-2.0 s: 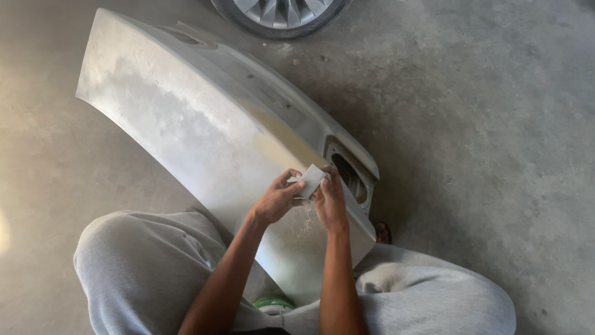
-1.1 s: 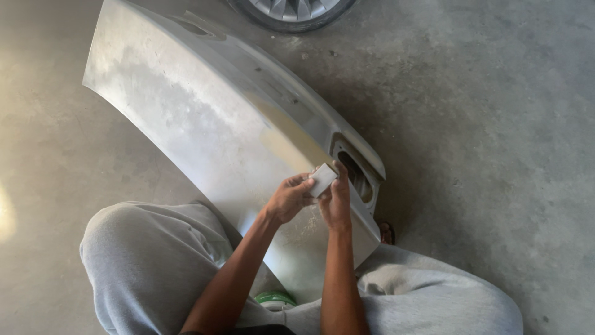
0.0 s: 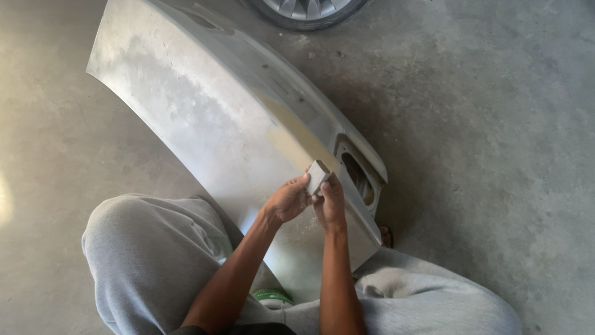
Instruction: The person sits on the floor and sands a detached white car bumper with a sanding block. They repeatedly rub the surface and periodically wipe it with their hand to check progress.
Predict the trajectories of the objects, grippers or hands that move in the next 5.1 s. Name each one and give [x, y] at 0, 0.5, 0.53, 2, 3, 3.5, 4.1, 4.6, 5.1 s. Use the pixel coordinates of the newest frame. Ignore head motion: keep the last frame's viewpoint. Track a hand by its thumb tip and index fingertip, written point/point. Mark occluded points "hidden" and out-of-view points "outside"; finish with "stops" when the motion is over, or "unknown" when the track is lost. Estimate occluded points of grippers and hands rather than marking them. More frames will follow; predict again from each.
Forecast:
small gray sanding block: [317, 177] [334, 175] [334, 178] [315, 179] [290, 167] [298, 173] [294, 169] [301, 179] [286, 182]
left hand: [305, 174]/[318, 179] [297, 136]/[297, 135] [295, 128]/[295, 124] [305, 142]/[303, 133] [297, 140]/[297, 129] stops
right hand: [325, 186]/[317, 170] [324, 178]/[339, 172] [323, 181]/[339, 176] [303, 181]/[310, 175] [288, 183]/[294, 177] [289, 182]/[294, 172] [290, 183]/[294, 171] [291, 183]/[295, 170] [289, 190]/[289, 175]

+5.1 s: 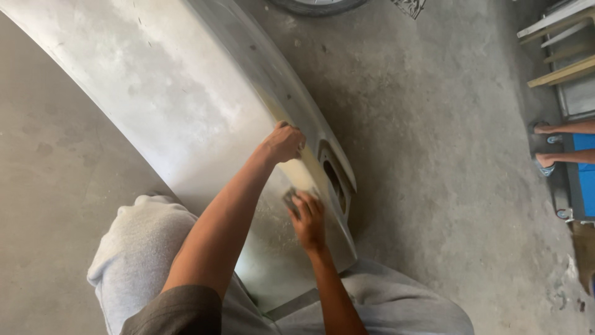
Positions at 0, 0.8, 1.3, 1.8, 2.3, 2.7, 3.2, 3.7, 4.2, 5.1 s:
small gray sanding block: [292, 200] [295, 183] [309, 187] [303, 194] [295, 185] [307, 200] [304, 198] [298, 192] [295, 181] [297, 194]
right hand: [292, 207]/[297, 195] [291, 196]/[300, 191] [297, 193]/[307, 185] [293, 194]/[304, 186] [293, 197]/[303, 189] [296, 200]/[308, 192] [296, 199]/[305, 193] [296, 200]/[303, 190] [293, 196]/[301, 186] [292, 198]/[302, 188]

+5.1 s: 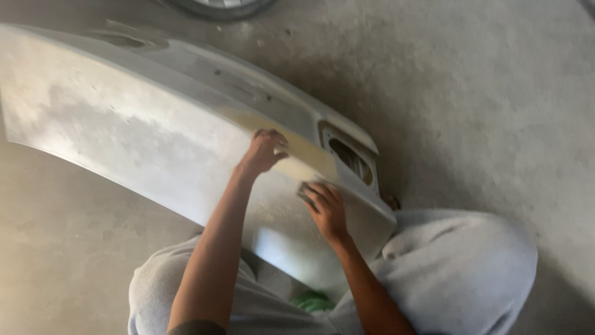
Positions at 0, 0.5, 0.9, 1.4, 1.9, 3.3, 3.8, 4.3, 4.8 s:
small gray sanding block: [305, 192] [295, 182] [314, 190] [296, 188] [286, 169] [283, 159] [284, 157] [290, 162] [288, 168]
left hand: [288, 155]/[287, 144] [287, 155]/[287, 143] [286, 156]/[286, 143] [279, 140]/[284, 132] [229, 144]/[212, 115] [223, 147]/[213, 115] [228, 143]/[214, 116] stops
right hand: [303, 196]/[305, 184] [302, 197]/[303, 186] [308, 195]/[312, 183] [298, 196]/[300, 184] [292, 187]/[295, 179] [287, 170]/[291, 159] [289, 173]/[293, 162] [291, 175]/[292, 164] [283, 173]/[285, 159]

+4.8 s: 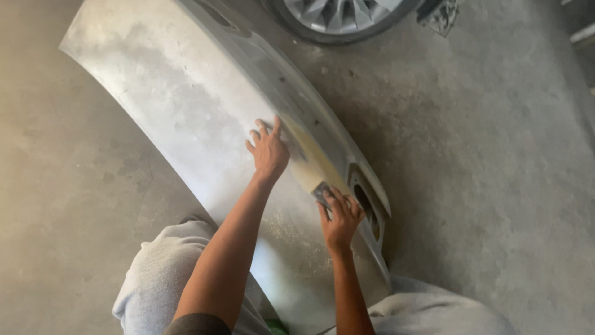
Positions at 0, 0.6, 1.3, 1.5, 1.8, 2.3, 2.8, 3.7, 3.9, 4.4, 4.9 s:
small gray sanding block: [323, 195] [329, 176] [310, 165] [321, 161] [319, 158] [318, 160] [311, 166] [303, 162] [298, 168] [304, 158] [311, 148]
right hand: [315, 197]/[324, 186] [318, 178]/[327, 167] [312, 175]/[320, 164] [315, 170]/[324, 158] [315, 170]/[321, 156] [310, 166]/[317, 152] [305, 167]/[312, 152] [300, 170]/[300, 159] [299, 174]/[298, 161] [307, 164]/[309, 152] [307, 158]/[311, 146]

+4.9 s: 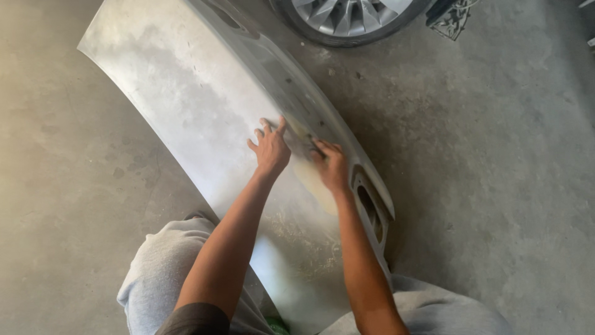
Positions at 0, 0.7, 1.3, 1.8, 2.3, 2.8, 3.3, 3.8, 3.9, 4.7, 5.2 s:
small gray sanding block: [316, 148] [316, 172] [334, 193] [325, 209] [319, 200] [369, 219] [379, 224] [387, 226] [391, 227] [385, 232] [382, 232]
left hand: [275, 145]/[283, 117] [274, 145]/[283, 118] [278, 144]/[284, 116] [277, 147]/[285, 119] [275, 148]/[284, 119] [301, 174]/[291, 146] [337, 247]/[332, 213] [345, 255]/[338, 219] [345, 248]/[336, 214] [330, 229]/[327, 196] [313, 185]/[295, 161]
right hand: [313, 158]/[317, 146] [315, 174]/[318, 162] [327, 194]/[333, 182] [322, 213]/[325, 202] [320, 211]/[322, 199] [360, 229]/[370, 220] [372, 229]/[385, 222] [380, 232]/[393, 226] [382, 233]/[396, 227] [373, 233]/[400, 233] [372, 233]/[395, 232]

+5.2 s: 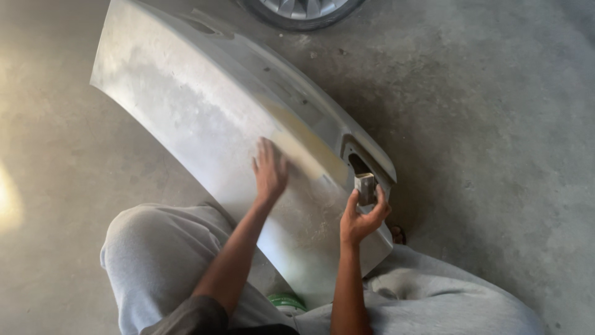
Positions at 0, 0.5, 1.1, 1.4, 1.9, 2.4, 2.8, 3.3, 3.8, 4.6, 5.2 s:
small gray sanding block: [365, 189] [327, 188] [309, 178] [300, 167] [278, 158] [273, 140] [299, 165] [307, 180] [310, 183] stops
left hand: [294, 158]/[272, 138] [271, 166]/[264, 142] [256, 138]/[259, 137] [247, 133]/[251, 132] [248, 135]/[251, 134] [250, 134]/[250, 136] [258, 135]/[256, 130] [256, 138]/[256, 125] [257, 143]/[255, 128] [279, 164]/[301, 144] [279, 155]/[304, 135]
right hand: [355, 191]/[378, 187] [321, 191]/[327, 182] [304, 182]/[305, 170] [296, 172]/[294, 160] [284, 164]/[279, 153] [280, 157]/[276, 147] [297, 169]/[296, 158] [312, 185]/[309, 176] [316, 194]/[315, 185] [314, 196]/[311, 185] [311, 190]/[308, 181]

